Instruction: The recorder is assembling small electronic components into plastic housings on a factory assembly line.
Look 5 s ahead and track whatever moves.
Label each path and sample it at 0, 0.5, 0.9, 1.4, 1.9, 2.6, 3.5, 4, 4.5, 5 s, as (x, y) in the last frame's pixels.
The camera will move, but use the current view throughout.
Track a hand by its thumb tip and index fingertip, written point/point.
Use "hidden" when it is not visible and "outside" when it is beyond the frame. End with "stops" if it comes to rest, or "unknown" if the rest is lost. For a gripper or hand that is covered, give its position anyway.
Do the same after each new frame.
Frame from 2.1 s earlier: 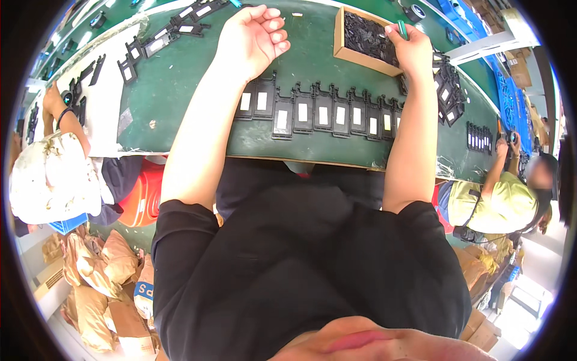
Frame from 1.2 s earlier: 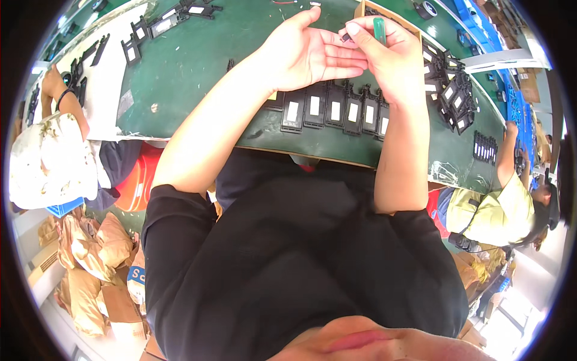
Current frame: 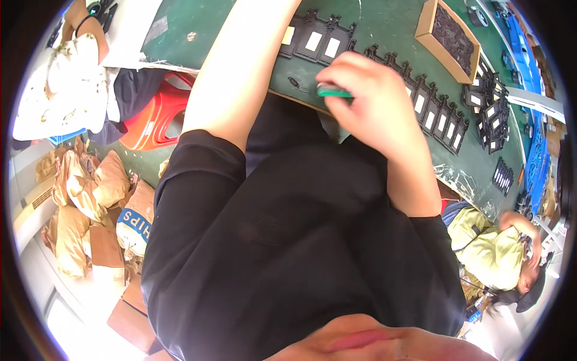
green-handled screwdriver: (337, 92) (319, 95) (439, 61) (448, 68) (430, 66) (450, 43) (437, 41) (361, 29) (358, 33) (354, 41)
small black clip: (294, 82) (294, 82) (412, 33) (426, 43) (410, 53) hidden hidden hidden hidden hidden
left hand: outside outside (415, 17)/(411, 36) (414, 47)/(399, 50) (396, 60)/(382, 59) (411, 26)/(407, 33) (400, 11)/(407, 22) outside outside outside
right hand: (336, 93)/(328, 80) (324, 96)/(321, 86) (416, 45)/(416, 38) (429, 50)/(430, 45) (414, 55)/(414, 48) (424, 23)/(422, 15) (417, 26)/(419, 21) (348, 30)/(351, 23) (347, 32)/(351, 26) (348, 43)/(347, 35)

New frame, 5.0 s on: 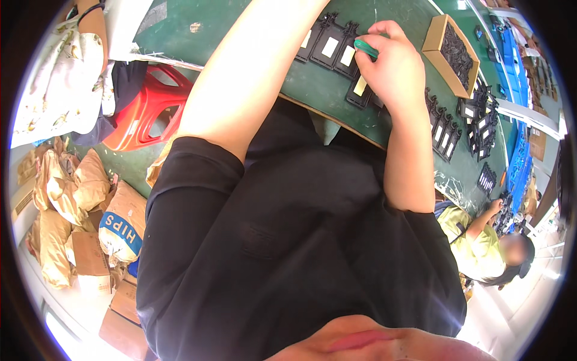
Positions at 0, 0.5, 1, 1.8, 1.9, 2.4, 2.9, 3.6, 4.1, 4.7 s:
green-handled screwdriver: (368, 50) (389, 49) (428, 41) (372, 20) (357, 22) (349, 28) (349, 38) (413, 31) (413, 27) (340, 17)
left hand: outside outside (411, 5)/(435, 16) outside outside outside outside outside/(412, 17) outside/(442, 6) outside
right hand: (362, 51)/(360, 43) (380, 46)/(379, 35) (415, 27)/(422, 21) (367, 24)/(363, 14) (342, 24)/(348, 19) (337, 31)/(341, 24) (343, 38)/(342, 30) (410, 28)/(421, 11) (399, 19)/(404, 8) (325, 21)/(325, 12)

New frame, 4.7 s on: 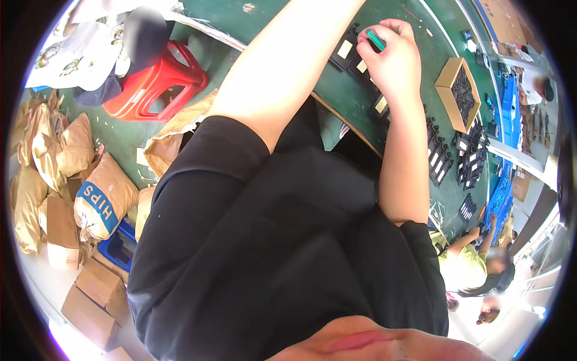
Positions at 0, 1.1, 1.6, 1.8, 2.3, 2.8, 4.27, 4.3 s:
green-handled screwdriver: (376, 41) (365, 48) (451, 182) (447, 205) (447, 196) (442, 193) stops
left hand: outside outside outside (467, 44)/(465, 51) (450, 173)/(460, 167) (444, 173)/(446, 167) (445, 168)/(443, 165) (446, 169)/(444, 165)
right hand: (363, 40)/(365, 33) (360, 47)/(359, 36) (476, 190)/(441, 164) (455, 199)/(446, 189) (452, 181)/(448, 176) (445, 182)/(444, 177) stops

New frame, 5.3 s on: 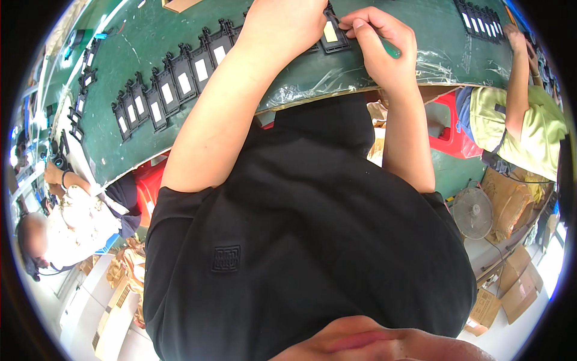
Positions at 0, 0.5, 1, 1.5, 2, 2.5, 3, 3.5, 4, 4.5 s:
green-handled screwdriver: (380, 41) (382, 39) (381, 38) (380, 34) (377, 37) (382, 36) (383, 41) (380, 37) (374, 24) (383, 28)
left hand: (315, 9)/(312, 10) (317, 13)/(318, 14) (316, 14)/(315, 14) (316, 14)/(317, 14) (313, 13)/(313, 11) (316, 16)/(317, 11) (329, 26)/outside (334, 27)/outside (330, 27)/(322, 6) (322, 24)/(322, 5)
right hand: (358, 22)/(345, 21) (362, 18)/(354, 25) (361, 14)/(353, 26) (368, 15)/(355, 24) (359, 14)/(350, 24) (371, 17)/(358, 25) (356, 22)/(348, 30) (365, 24)/(357, 35) (348, 12)/(344, 22) (355, 14)/(345, 23)

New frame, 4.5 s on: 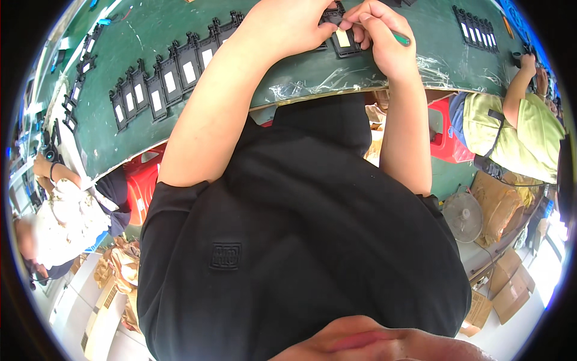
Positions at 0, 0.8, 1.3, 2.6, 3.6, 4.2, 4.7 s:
green-handled screwdriver: (389, 32) (379, 24) (367, 4) (383, 14) (386, 22) (417, 57) (384, 53)
black plastic housing with label: (342, 35) (341, 35) (341, 35) (340, 34) (346, 42) (396, 21) (405, 33)
black plastic housing with label: (318, 45) (318, 45) (318, 45) (318, 45) (310, 29) (332, 37) (336, 43)
left hand: (333, 24)/(334, 6) (332, 25)/(329, 9) (329, 23)/(326, 4) (334, 28)/(332, 0) (311, 17)/outside (328, 37)/(318, 24) (331, 38)/(323, 27)
right hand: (363, 17)/(353, 25) (356, 16)/(352, 24) (347, 3)/(347, 17) outside/(358, 15) outside/(361, 20) (397, 21)/(389, 34) (360, 28)/(353, 34)

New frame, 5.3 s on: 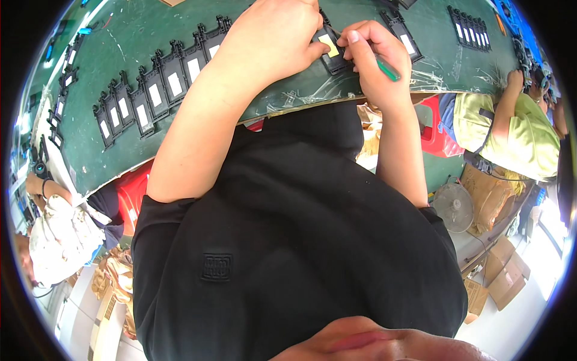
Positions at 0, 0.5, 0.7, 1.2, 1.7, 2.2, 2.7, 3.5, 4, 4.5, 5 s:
green-handled screwdriver: (376, 60) (377, 60) (376, 59) (375, 42) (376, 44) (367, 39) (366, 41) (374, 45) (412, 60) (347, 43) (365, 38)
black plastic housing with label: (330, 47) (330, 47) (330, 47) (330, 50) (330, 52) (328, 56) (327, 56) (334, 60) (360, 47) stops
right hand: (351, 36)/(348, 45) (353, 34)/(347, 43) (353, 33)/(347, 44) (349, 16)/(352, 36) (351, 33)/(350, 28) (372, 34)/(352, 32) (373, 39)/(350, 37) (364, 38)/(345, 42) (409, 49)/(395, 44) (360, 39)/(343, 35) (373, 43)/(364, 36)

